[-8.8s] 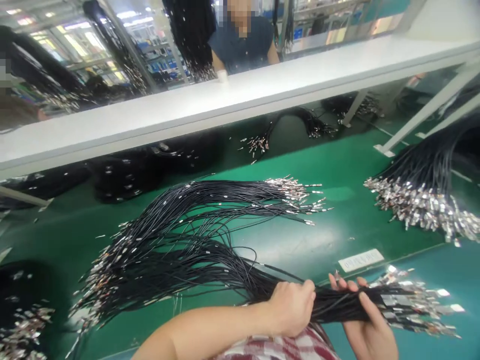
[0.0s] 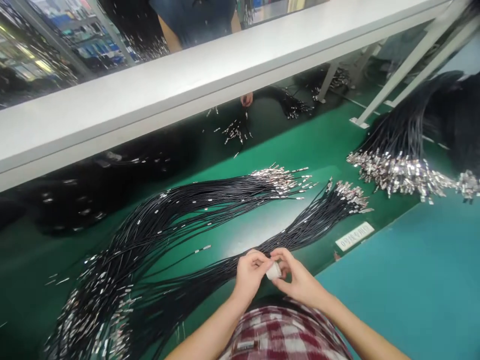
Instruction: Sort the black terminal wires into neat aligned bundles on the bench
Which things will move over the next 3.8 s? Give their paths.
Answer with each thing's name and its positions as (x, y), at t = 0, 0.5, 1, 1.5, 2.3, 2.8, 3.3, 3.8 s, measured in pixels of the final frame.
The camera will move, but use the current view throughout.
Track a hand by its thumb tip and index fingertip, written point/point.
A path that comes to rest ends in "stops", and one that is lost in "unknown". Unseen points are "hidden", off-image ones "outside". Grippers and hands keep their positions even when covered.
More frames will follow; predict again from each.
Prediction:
bundle of black terminal wires: (251, 258) (265, 250) (261, 257) (263, 267) (270, 273) (277, 281) (272, 282) (267, 282)
small roll of clear tape: (274, 271) (276, 256) (273, 276) (279, 280) hidden hidden (273, 260) (279, 289)
left hand: (274, 261)/(272, 266) (267, 242)/(268, 247) (258, 249)/(262, 253) (269, 260)/(262, 261) (273, 266)/(266, 268) (278, 276)/(270, 278) (270, 274)/(268, 276) (279, 269)/(271, 271)
right hand: (270, 279)/(270, 257) (271, 258)/(271, 255) (264, 269)/(270, 268) (276, 275)/(274, 267) (270, 275)/(275, 271) (266, 276)/(271, 269) (270, 268)/(266, 257) (274, 290)/(270, 289)

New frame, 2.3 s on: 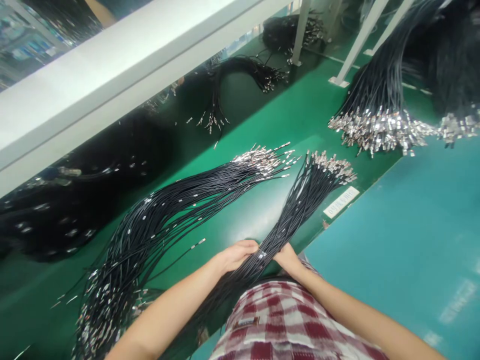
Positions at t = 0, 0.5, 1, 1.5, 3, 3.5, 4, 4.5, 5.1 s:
bundle of black terminal wires: (262, 255) (269, 261) (265, 262) (259, 265) (264, 255) (264, 254) (263, 250) (263, 249) (266, 255)
small roll of clear tape: hidden hidden (262, 243) (269, 269) hidden (260, 244) (276, 254) (279, 259) (274, 252)
left hand: (262, 249)/(257, 251) (268, 257)/(262, 260) (262, 256)/(261, 258) (268, 251)/(262, 253) (270, 244)/(268, 253) (268, 254)/(267, 247) (268, 232)/(267, 246) (267, 235)/(265, 246) (269, 251)/(269, 251)
right hand: (262, 257)/(266, 253) (257, 259)/(263, 251) (259, 252)/(255, 242) (265, 271)/(260, 271) (264, 265)/(264, 252) (273, 247)/(273, 254) (273, 263)/(272, 258) (268, 263)/(272, 251) (267, 269)/(263, 244)

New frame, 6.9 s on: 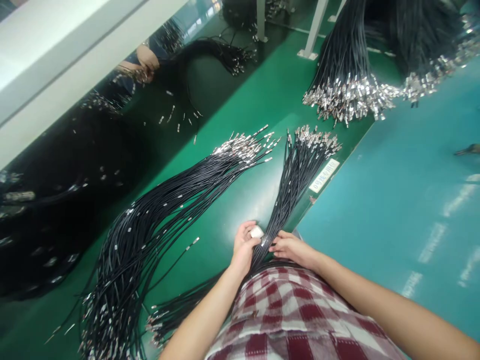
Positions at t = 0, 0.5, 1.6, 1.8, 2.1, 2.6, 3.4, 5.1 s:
bundle of black terminal wires: (264, 245) (267, 252) (270, 246) (266, 244) (257, 240) (240, 255) (240, 255) outside
small roll of clear tape: (257, 233) (264, 247) (283, 254) (288, 248) (296, 237) (260, 248) (207, 223) hidden
left hand: (261, 239)/(255, 224) (272, 241)/(267, 241) (286, 242)/(275, 246) (280, 240)/(270, 247) (266, 239)/(259, 245) (265, 252)/(273, 243) (214, 234)/(209, 211) unknown
right hand: (273, 246)/(272, 239) (265, 250)/(270, 247) (276, 247)/(278, 252) (274, 243)/(275, 245) (285, 229)/(285, 229) (259, 235)/(259, 234) (204, 222)/(217, 223) outside

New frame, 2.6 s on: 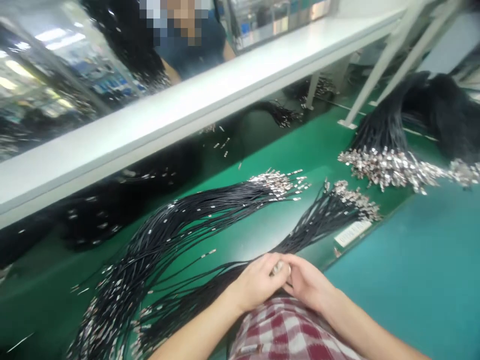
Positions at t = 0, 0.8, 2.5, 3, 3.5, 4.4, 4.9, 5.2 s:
bundle of black terminal wires: (263, 264) (263, 264) outside (446, 63) hidden hidden hidden hidden
small roll of clear tape: (278, 269) (244, 227) hidden hidden (158, 116) stops
small bunch of black terminal wires: hidden hidden hidden hidden hidden hidden (234, 259) (208, 263)
left hand: (282, 275)/(291, 270) (253, 234)/(249, 218) unknown
right hand: (278, 258)/(278, 258) (251, 221)/(254, 228) outside (435, 113)/(436, 108) (287, 216)/(281, 215) (221, 253)/(222, 246) unknown

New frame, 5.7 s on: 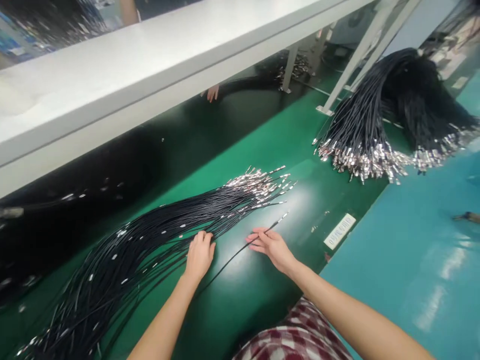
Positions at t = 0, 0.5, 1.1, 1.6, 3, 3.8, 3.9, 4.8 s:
small bunch of black terminal wires: (210, 282) (223, 281) (225, 313) (252, 301) (264, 332) (274, 329) (281, 329) (273, 321)
left hand: (213, 243)/(215, 236) (227, 248)/(230, 246) (251, 263)/(256, 266) (290, 272)/(290, 277) (251, 242)/(249, 237) (283, 278)/(281, 284) (291, 286)/(290, 293) (291, 308)/(293, 309)
right hand: (257, 229)/(255, 232) (273, 228)/(270, 235) (301, 263)/(295, 263) (306, 266)/(294, 259) (307, 254)/(311, 260) (305, 254)/(298, 249) (305, 255)/(297, 258) (309, 259)/(311, 268)

